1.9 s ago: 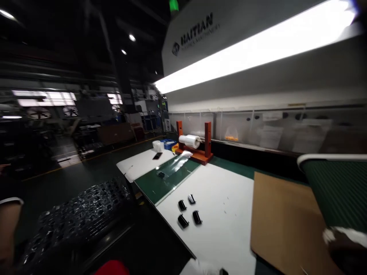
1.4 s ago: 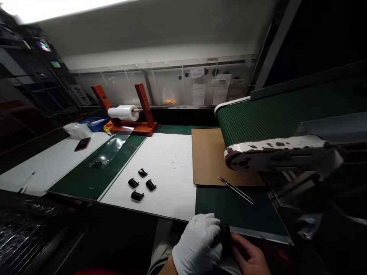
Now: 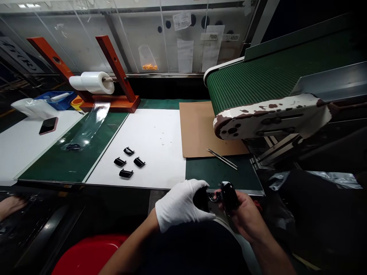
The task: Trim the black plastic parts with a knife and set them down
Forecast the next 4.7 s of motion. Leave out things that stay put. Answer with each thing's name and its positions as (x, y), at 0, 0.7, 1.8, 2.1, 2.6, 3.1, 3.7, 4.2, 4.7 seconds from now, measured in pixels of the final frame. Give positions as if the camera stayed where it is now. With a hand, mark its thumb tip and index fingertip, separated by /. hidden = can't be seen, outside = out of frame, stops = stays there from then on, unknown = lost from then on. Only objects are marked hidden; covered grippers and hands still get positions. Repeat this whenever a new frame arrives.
glossy black plastic part: (201, 199) (201, 207) (201, 213) (202, 221) (188, 183) (195, 149) stops
glossy black plastic part: (229, 196) (229, 204) (228, 209) (209, 220) (234, 199) (230, 197) (209, 205) (206, 200) (204, 224)
black plastic sprue: (215, 197) (215, 206) (214, 209) (219, 208) (226, 207) (235, 207) (219, 208) (213, 201) (212, 218)
left hand: (214, 217)/(211, 194) (217, 222)/(214, 200) (219, 226)/(211, 206) (208, 235)/(201, 219) (197, 194)/(191, 175) (202, 152)/(199, 143) (219, 232)/(219, 207) (212, 205)/(212, 197) (209, 225)/(213, 208)
right hand: (226, 202)/(217, 194) (218, 205)/(212, 205) (214, 210)/(215, 215) (211, 221)/(207, 219) (231, 212)/(227, 207) (236, 205)/(229, 209) (215, 206)/(213, 216) (213, 198)/(208, 194) (215, 217)/(205, 218)

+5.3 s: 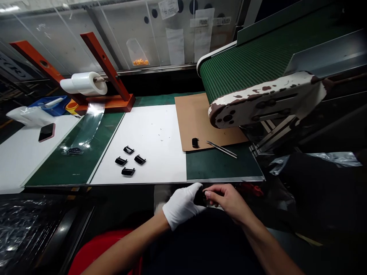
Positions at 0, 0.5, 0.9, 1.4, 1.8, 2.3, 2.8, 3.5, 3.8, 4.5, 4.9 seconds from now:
glossy black plastic part: (196, 142) (196, 142) (196, 142) (196, 142) (196, 142) (198, 141) (198, 156) (208, 188) (211, 189) (210, 187) (207, 185)
glossy black plastic part: (200, 197) (206, 207) (204, 201) (185, 156) (187, 143) stops
black plastic sprue: (208, 198) (214, 206) (211, 201) hidden hidden hidden hidden hidden hidden hidden hidden
slim metal trimming knife: (222, 150) (222, 150) (222, 150) (222, 150) (222, 150) (216, 147) (231, 161) (225, 187) (226, 188) (221, 183) (219, 183)
left hand: (208, 205)/(205, 192) (215, 216)/(210, 190) (209, 208)/(204, 200) (190, 160)/(187, 148) (190, 145)/(189, 141) (202, 142)/(201, 136) (203, 165)/(196, 142) (222, 205)/(204, 160) (223, 207)/(208, 162) (221, 202)/(207, 166) (219, 199)/(205, 166)
right hand: (204, 193)/(201, 193) (213, 200)/(209, 205) (207, 195)/(207, 202) (271, 185)/(272, 183) unknown

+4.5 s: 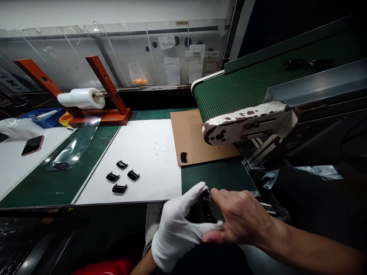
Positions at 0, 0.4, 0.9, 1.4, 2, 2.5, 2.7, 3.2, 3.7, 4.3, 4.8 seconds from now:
glossy black plastic part: (206, 207) (203, 205) (204, 202) (196, 194) (170, 182) stops
glossy black plastic part: (184, 157) (184, 157) (184, 157) (184, 157) (184, 157) (186, 156) (185, 159) (187, 159) (209, 198) (217, 205) (217, 204)
slim metal trimming knife: (217, 201) (215, 201) (217, 207) (219, 210) (216, 235) (216, 232) (219, 235) (226, 229) (227, 201) (226, 203) (224, 200)
left hand: (217, 222)/(203, 184) (216, 219)/(201, 184) (215, 217)/(198, 179) (207, 209)/(191, 176) (173, 193)/(173, 169) (191, 160)/(192, 152) (188, 162)/(189, 155) (191, 166)/(191, 151) (217, 217)/(206, 169) (226, 229)/(214, 175) (223, 224)/(214, 177)
right hand: (203, 242)/(217, 208) (201, 236)/(215, 207) (208, 237)/(219, 219) (220, 210)/(210, 214) (219, 211)/(206, 224) (216, 218)/(206, 233) (218, 220)/(210, 234) (222, 214)/(215, 220) (207, 226)/(227, 207) (208, 233)/(222, 207) (211, 227)/(222, 206)

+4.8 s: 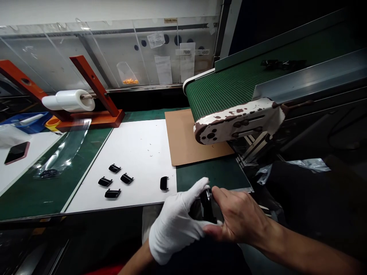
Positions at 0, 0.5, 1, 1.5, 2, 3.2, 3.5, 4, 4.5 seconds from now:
glossy black plastic part: (207, 205) (209, 203) (209, 196) (205, 193) (203, 194) (205, 202) (205, 203) (210, 209) (192, 199)
slim metal trimming knife: (217, 200) (216, 200) (215, 196) (213, 198) (212, 202) (243, 223) (237, 216) (223, 209) (217, 219)
left hand: (215, 225)/(205, 178) (214, 223)/(205, 178) (214, 215)/(202, 173) (209, 213)/(200, 173) (207, 210)/(200, 174) (215, 213)/(210, 178) (214, 218)/(206, 177) (223, 230)/(212, 179) (204, 214)/(196, 177)
right hand: (201, 230)/(215, 206) (205, 227)/(216, 206) (203, 223)/(213, 201) (203, 221)/(213, 203) (202, 216)/(213, 206) (215, 214)/(215, 216) (217, 227)/(221, 209) (217, 245)/(215, 211) (227, 212)/(213, 217)

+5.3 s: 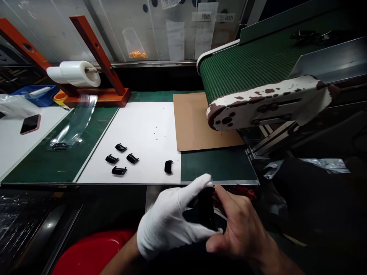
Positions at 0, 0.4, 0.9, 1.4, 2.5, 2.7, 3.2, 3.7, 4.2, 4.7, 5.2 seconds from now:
glossy black plastic part: (169, 167) (169, 167) (169, 167) (169, 167) (192, 196) (195, 198) (196, 198) (197, 200) stops
glossy black plastic part: (206, 208) (205, 204) (196, 196) (159, 170) stops
slim metal trimming knife: (220, 211) (218, 212) (211, 209) (211, 226) (213, 197) (211, 194) (209, 193) (208, 194) (210, 197) (209, 200) (209, 202)
left hand: (217, 232)/(211, 175) (216, 226)/(207, 174) (201, 208)/(194, 168) (164, 180)/(164, 155) (204, 218)/(193, 166) (205, 220)/(197, 169) (204, 221)/(199, 169) (204, 220)/(199, 173) (204, 220)/(198, 174) (204, 219)/(197, 175) (201, 216)/(196, 175)
right hand: (209, 255)/(212, 207) (212, 243)/(201, 197) (212, 214)/(211, 211) (218, 194)/(211, 213) (191, 224)/(215, 203) (190, 226)/(216, 204) (188, 225)/(212, 204) (191, 227)/(207, 202) (194, 225)/(208, 202) (195, 225)/(207, 204) (195, 222)/(207, 205)

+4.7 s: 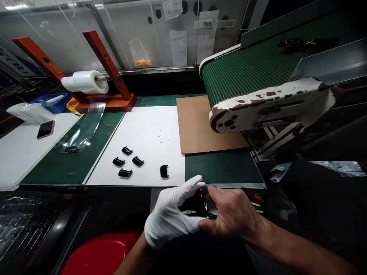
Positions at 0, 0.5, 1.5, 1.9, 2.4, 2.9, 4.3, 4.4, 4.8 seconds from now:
glossy black plastic part: (203, 202) (203, 201) (203, 201) (204, 200) (203, 199) (203, 201) (202, 211) (201, 212) (200, 207)
slim metal trimming knife: (213, 202) (213, 203) (213, 206) (213, 204) (213, 205) (212, 205) (235, 213) (236, 212) (238, 216)
left hand: (208, 221)/(200, 177) (205, 218)/(200, 177) (208, 217)/(199, 179) (207, 213)/(202, 180) (207, 211)/(200, 178) (209, 219)/(200, 178) (213, 242)/(196, 182) (212, 245)/(195, 182) (212, 231)/(198, 180)
right hand: (199, 226)/(211, 206) (199, 223)/(212, 207) (202, 220)/(212, 208) (203, 218)/(213, 208) (205, 217)/(214, 209) (200, 221)/(210, 210) (261, 254)/(220, 214) (255, 221)/(220, 211) (233, 250)/(215, 204)

